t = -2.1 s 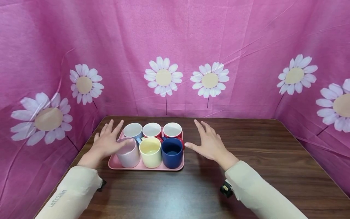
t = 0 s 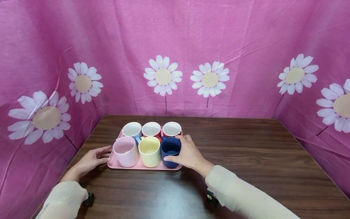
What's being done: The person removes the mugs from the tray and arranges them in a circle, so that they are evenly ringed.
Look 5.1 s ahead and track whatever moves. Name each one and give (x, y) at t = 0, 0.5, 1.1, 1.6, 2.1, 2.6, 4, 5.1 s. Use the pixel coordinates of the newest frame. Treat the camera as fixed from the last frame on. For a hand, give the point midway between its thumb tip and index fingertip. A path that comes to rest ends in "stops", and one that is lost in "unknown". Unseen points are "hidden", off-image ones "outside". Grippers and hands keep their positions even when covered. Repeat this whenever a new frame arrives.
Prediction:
dark blue mug: (171, 152) (171, 152) (173, 152) (181, 152) (200, 159) (215, 157) (222, 132) (222, 131)
right hand: (173, 149) (173, 148) (175, 147) (184, 150) (203, 157) (219, 154) (227, 128) (227, 127)

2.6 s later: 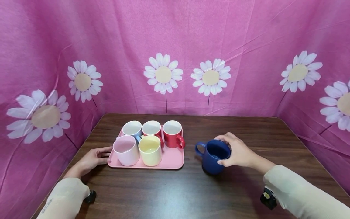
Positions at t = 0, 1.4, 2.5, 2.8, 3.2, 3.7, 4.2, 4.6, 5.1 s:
dark blue mug: (215, 156) (223, 131) stops
right hand: (220, 153) (228, 127) (228, 125) (230, 123) (228, 120) (215, 124) (192, 134) (175, 142) (161, 146)

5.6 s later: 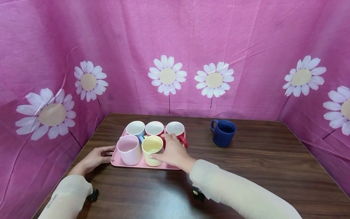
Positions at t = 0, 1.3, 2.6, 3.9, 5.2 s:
pale yellow mug: (153, 151) (153, 151) (172, 159) (221, 166) (257, 151)
right hand: (158, 147) (154, 148) (174, 157) (226, 165) (264, 149)

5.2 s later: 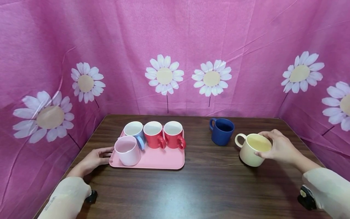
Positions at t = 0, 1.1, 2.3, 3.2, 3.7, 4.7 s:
pale yellow mug: (255, 150) (245, 140) stops
right hand: (262, 147) (253, 136) (252, 130) (226, 117) (195, 127) (158, 149)

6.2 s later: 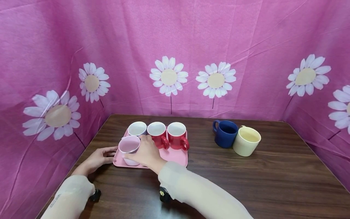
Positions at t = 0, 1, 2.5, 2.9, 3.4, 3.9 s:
light pink mug: (131, 150) (131, 150) (148, 159) (161, 164) (183, 167) (202, 164)
right hand: (132, 148) (132, 147) (150, 156) (165, 161) (186, 164) (207, 160)

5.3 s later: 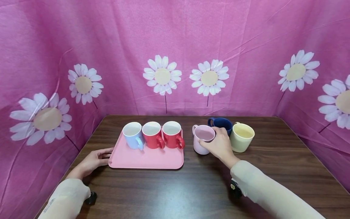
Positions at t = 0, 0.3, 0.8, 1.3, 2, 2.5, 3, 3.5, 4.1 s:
right hand: (209, 136) (208, 133) (207, 132) (209, 130) (206, 127) (193, 138) (184, 142) stops

